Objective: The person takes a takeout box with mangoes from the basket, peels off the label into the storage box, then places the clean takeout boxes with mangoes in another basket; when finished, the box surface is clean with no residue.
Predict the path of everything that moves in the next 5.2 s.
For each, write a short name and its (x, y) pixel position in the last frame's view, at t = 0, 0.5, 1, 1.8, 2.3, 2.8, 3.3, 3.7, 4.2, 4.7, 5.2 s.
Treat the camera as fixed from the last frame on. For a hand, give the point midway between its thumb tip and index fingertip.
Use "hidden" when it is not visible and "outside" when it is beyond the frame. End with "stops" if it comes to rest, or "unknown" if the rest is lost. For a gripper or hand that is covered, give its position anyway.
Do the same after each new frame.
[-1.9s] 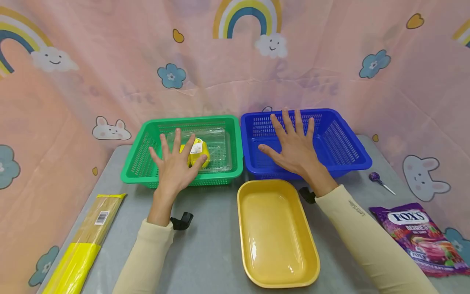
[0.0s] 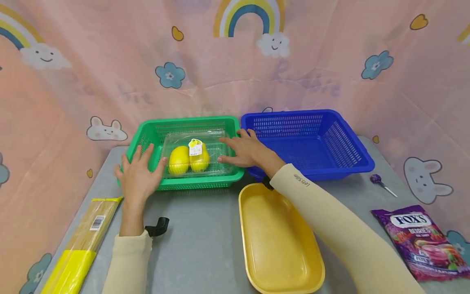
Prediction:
clear plastic takeout box with two mangoes: (195, 153) (195, 153) (188, 154) (187, 154) (187, 152) (190, 150) (189, 151) (192, 150) (197, 144) (202, 143) (200, 170)
small white and yellow label: (195, 148) (195, 148) (188, 149) (187, 149) (184, 149) (186, 147) (186, 149) (188, 148) (193, 139) (201, 137) (200, 163)
left hand: (166, 151) (165, 151) (160, 151) (159, 151) (159, 152) (158, 152) (158, 152) (159, 152) (155, 153) stops
right hand: (225, 148) (226, 151) (220, 152) (216, 149) (216, 148) (217, 142) (215, 143) (218, 143) (226, 136) (238, 136) (245, 161)

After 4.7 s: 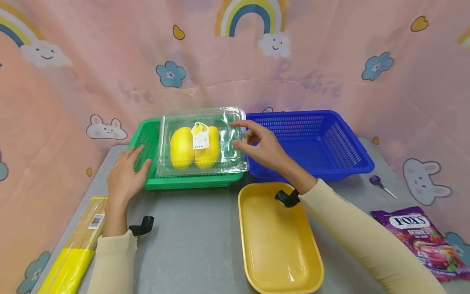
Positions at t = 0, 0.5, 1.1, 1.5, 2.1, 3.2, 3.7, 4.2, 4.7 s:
clear plastic takeout box with two mangoes: (202, 142) (200, 169) (192, 218) (194, 222) stops
small white and yellow label: (201, 136) (199, 162) (189, 211) (190, 218) (187, 220) (188, 218) stops
right hand: (239, 136) (244, 160) (234, 201) (231, 212) (227, 216) (228, 214) (231, 217) (236, 208) (240, 203)

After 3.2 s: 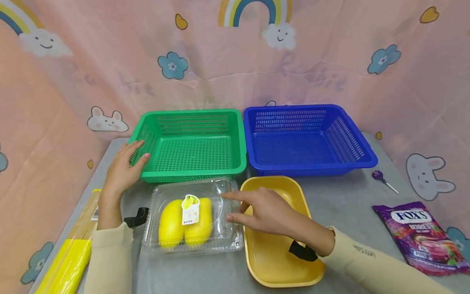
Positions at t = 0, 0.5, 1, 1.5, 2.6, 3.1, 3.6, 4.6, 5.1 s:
right hand: (230, 207) (233, 210) (239, 201) (242, 196) (205, 204) (197, 204) (198, 204) (199, 201) (203, 203)

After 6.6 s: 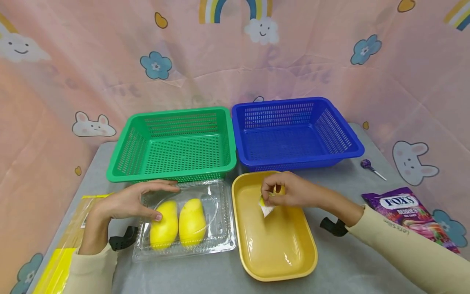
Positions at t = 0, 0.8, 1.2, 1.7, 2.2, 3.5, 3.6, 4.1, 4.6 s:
small white and yellow label: (266, 206) (259, 217) (261, 218) (260, 214) (257, 212) stops
right hand: (272, 202) (265, 215) (266, 217) (266, 217) (262, 209) (261, 210) (260, 210) (260, 209) (261, 204)

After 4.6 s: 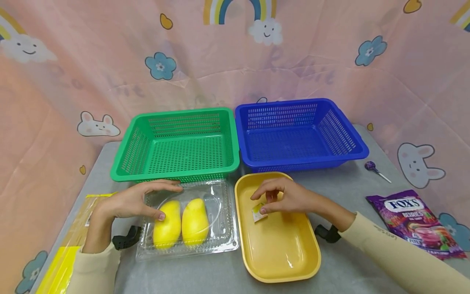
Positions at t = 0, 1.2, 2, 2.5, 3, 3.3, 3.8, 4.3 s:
clear plastic takeout box with two mangoes: (189, 219) (188, 216) (189, 218) (183, 230) (174, 242) (174, 239) (178, 228) (196, 183)
left hand: (182, 203) (167, 201) (171, 198) (169, 202) (165, 203) (160, 199) (158, 186) (169, 157)
right hand: (263, 205) (324, 151) (347, 146) stops

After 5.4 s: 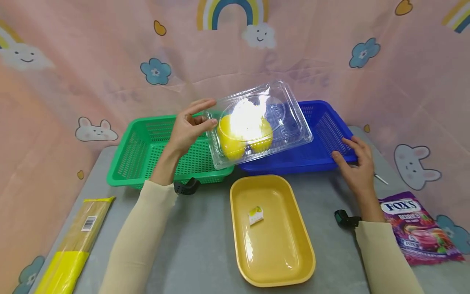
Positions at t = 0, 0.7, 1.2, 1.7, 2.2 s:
clear plastic takeout box with two mangoes: (257, 125) (278, 126) (279, 131) (276, 137) (280, 138)
left hand: (223, 113) (251, 111) (259, 115) (261, 122) (261, 125)

